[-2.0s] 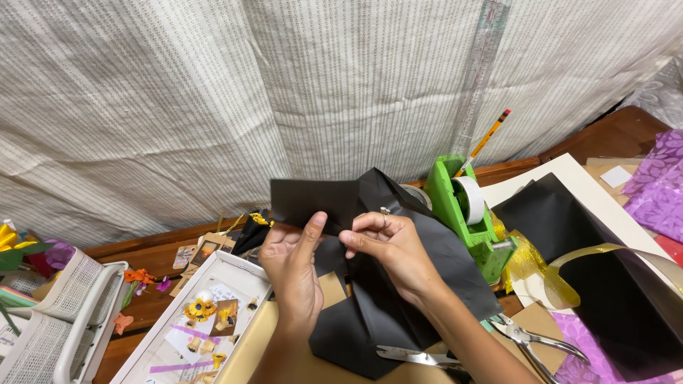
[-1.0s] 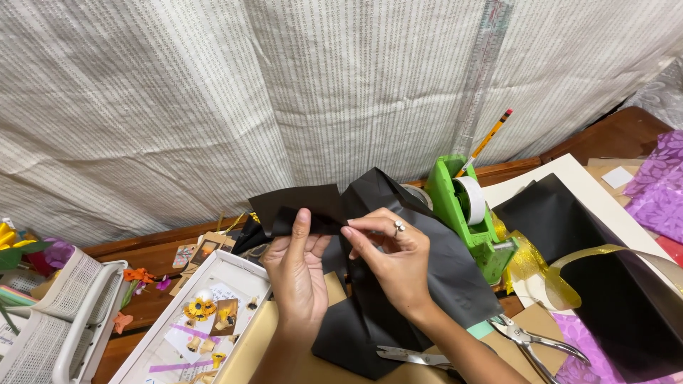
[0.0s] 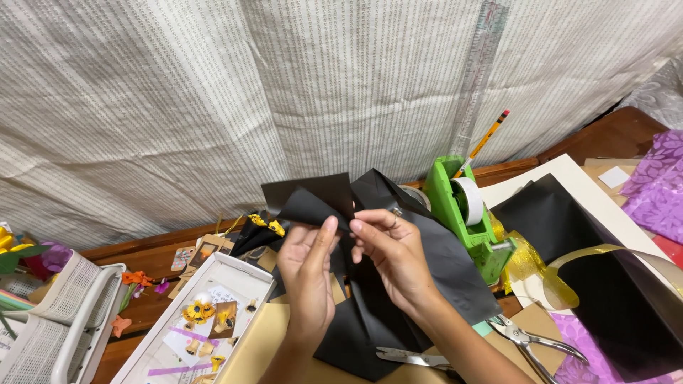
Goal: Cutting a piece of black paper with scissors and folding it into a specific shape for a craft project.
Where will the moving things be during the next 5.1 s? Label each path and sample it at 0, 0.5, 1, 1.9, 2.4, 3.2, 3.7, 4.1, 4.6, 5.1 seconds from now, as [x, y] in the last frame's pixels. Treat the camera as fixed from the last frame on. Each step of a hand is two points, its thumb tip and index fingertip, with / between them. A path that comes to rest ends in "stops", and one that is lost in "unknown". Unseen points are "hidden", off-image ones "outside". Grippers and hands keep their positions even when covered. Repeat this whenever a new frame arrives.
small piece of black paper: [311, 199] [302, 202] [311, 191] [385, 208] [390, 213] [386, 207] [387, 207] [386, 203] [381, 199] [392, 212]
left hand: [331, 223]/[331, 215] [326, 221]/[338, 211] [349, 228]/[349, 209] [383, 252]/[388, 263] [386, 255]/[398, 263] [386, 253]/[392, 260] [387, 252]/[397, 260] [386, 252]/[397, 262] [380, 245]/[391, 255] [378, 248]/[391, 241]
right hand: [354, 227]/[354, 219] [347, 232]/[347, 224] [349, 230]/[348, 221] [375, 210]/[387, 222] [390, 194]/[390, 213] [374, 231]/[382, 216] [384, 207]/[386, 218] [419, 184]/[397, 183] [400, 209]/[396, 190] [391, 205]/[390, 214]

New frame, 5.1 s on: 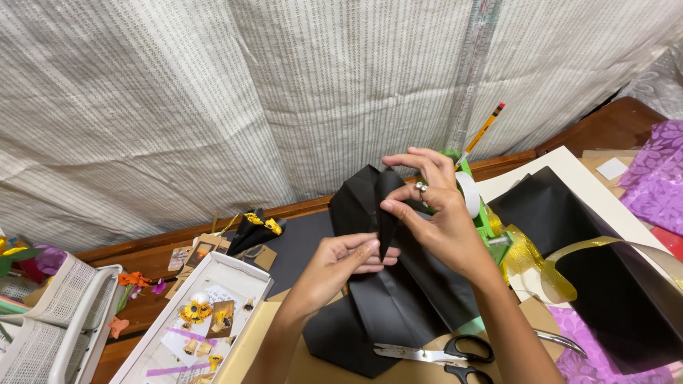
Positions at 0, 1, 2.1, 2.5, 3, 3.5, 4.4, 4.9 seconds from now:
small piece of black paper: [387, 209] [374, 212] [378, 206] [378, 208] [309, 187] [305, 186] [382, 224] [359, 212]
left hand: [374, 245]/[387, 238] [377, 242]/[377, 246] [388, 256]/[378, 260] [390, 259]/[379, 261] [346, 218]/[346, 210] [346, 217]/[345, 209] [378, 262]/[382, 260] [363, 244]/[357, 242]
right hand: [385, 202]/[385, 211] [366, 237]/[366, 217] [379, 218]/[382, 221] [378, 217]/[382, 222] [358, 235]/[361, 229] [348, 232]/[352, 231] [391, 232]/[388, 229] [394, 214]/[392, 169]

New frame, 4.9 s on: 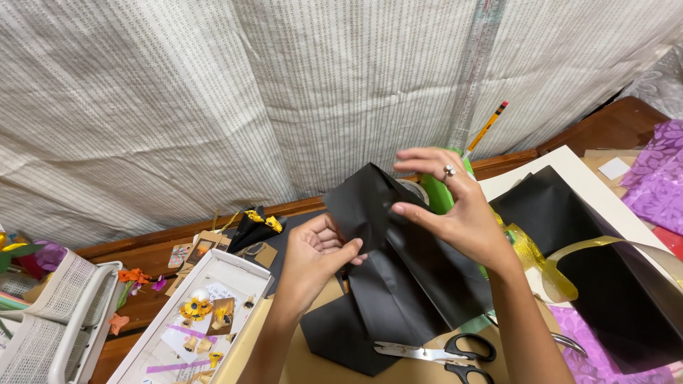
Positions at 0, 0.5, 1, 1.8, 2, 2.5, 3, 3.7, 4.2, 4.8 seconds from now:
small piece of black paper: [360, 210] [379, 225] [372, 233] [369, 233] [367, 234] [366, 235] [373, 243] [375, 248] [375, 249] [392, 260]
left hand: [363, 242]/[357, 240] [345, 227]/[343, 212] [324, 214]/[344, 208] [336, 214]/[339, 208] [331, 216]/[331, 208] [329, 216]/[328, 209] [334, 218]/[339, 215] [350, 227]/[357, 235] [358, 234]/[359, 236] [358, 235]/[360, 245]
right hand: [395, 212]/[393, 167] [389, 216]/[383, 208] [401, 209]/[376, 209] [389, 215]/[377, 220] [389, 218]/[376, 223] [387, 221]/[377, 228] [423, 221]/[379, 214] [365, 238]/[369, 237] [366, 238]/[369, 237] [362, 241]/[364, 240]

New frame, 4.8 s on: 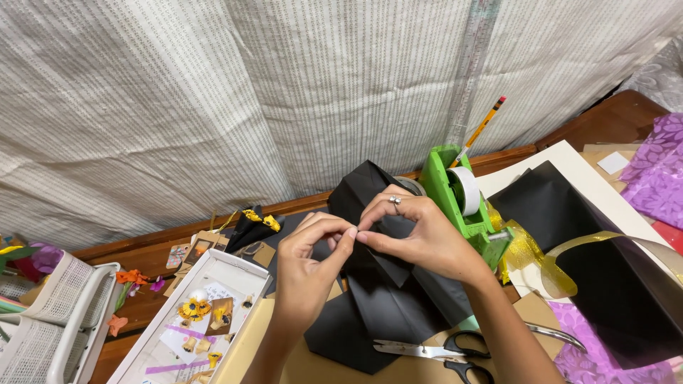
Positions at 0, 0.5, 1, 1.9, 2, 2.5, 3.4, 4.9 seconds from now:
small piece of black paper: [388, 256] [372, 245] [376, 254] [359, 211] [352, 208] [363, 208] [377, 207] [396, 208]
left hand: [353, 232]/[356, 241] [349, 228]/[351, 236] [358, 264]/[358, 255] [339, 238]/[335, 244] [334, 234]/[330, 244] [345, 236]/[351, 221] [365, 259]/[366, 217] [386, 262]/[388, 221]
right hand: [358, 238]/[360, 237] [364, 232]/[369, 235] [366, 260]/[368, 261] [401, 202]/[394, 191] [396, 214]/[380, 189] [391, 229]/[382, 227] [397, 222]/[394, 226] [391, 211]/[406, 183]

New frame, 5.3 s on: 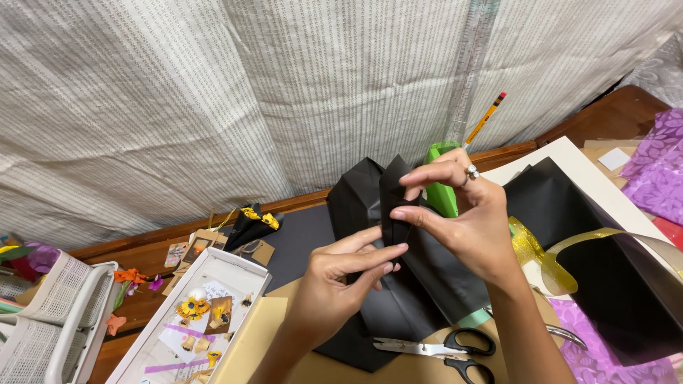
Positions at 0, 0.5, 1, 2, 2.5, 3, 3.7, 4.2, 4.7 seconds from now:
small piece of black paper: [397, 205] [399, 206] [403, 207] [400, 201] [399, 201] [394, 208] [390, 207] [355, 223] [342, 231]
left hand: [390, 264]/[403, 249] [389, 263]/[400, 248] [389, 259]/[390, 242] [402, 256]/[399, 249] [398, 257]/[403, 255] [398, 256]/[404, 267] [396, 265]/[398, 251] [368, 264]/[369, 261] [335, 243]/[334, 246]
right hand: [393, 212]/[404, 185] [398, 210]/[401, 193] [406, 204]/[415, 185] [394, 200]/[406, 185] [397, 203]/[411, 189] [393, 214]/[407, 200] [390, 224]/[402, 199] [369, 265]/[371, 243] [378, 235]/[371, 198]

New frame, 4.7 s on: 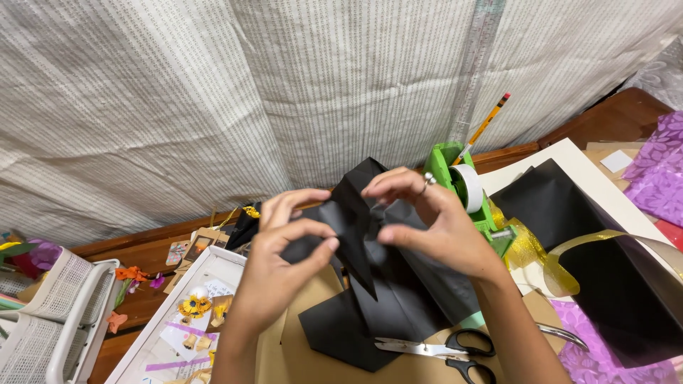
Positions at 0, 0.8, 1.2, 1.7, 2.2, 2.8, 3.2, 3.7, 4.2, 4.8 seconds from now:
small piece of black paper: [344, 230] [311, 203] [313, 203] [311, 202] [309, 202] [308, 202] [303, 199] [306, 201] [350, 215] [354, 212]
left hand: [337, 242]/[335, 245] [299, 211]/[306, 214] [305, 212]/[311, 216] [307, 211]/[306, 214] [309, 211]/[308, 213] [306, 211]/[308, 217] [299, 208]/[299, 214] [306, 210]/[306, 216] [343, 227]/[341, 231] [352, 235]/[345, 229]
right hand: [379, 234]/[373, 197] [353, 240]/[341, 232] [350, 234]/[346, 238] [366, 220]/[356, 237] [361, 243]/[357, 239] [360, 237]/[361, 235] [365, 238]/[362, 231] [358, 239]/[361, 237] [359, 231]/[351, 213] [362, 223]/[365, 227]

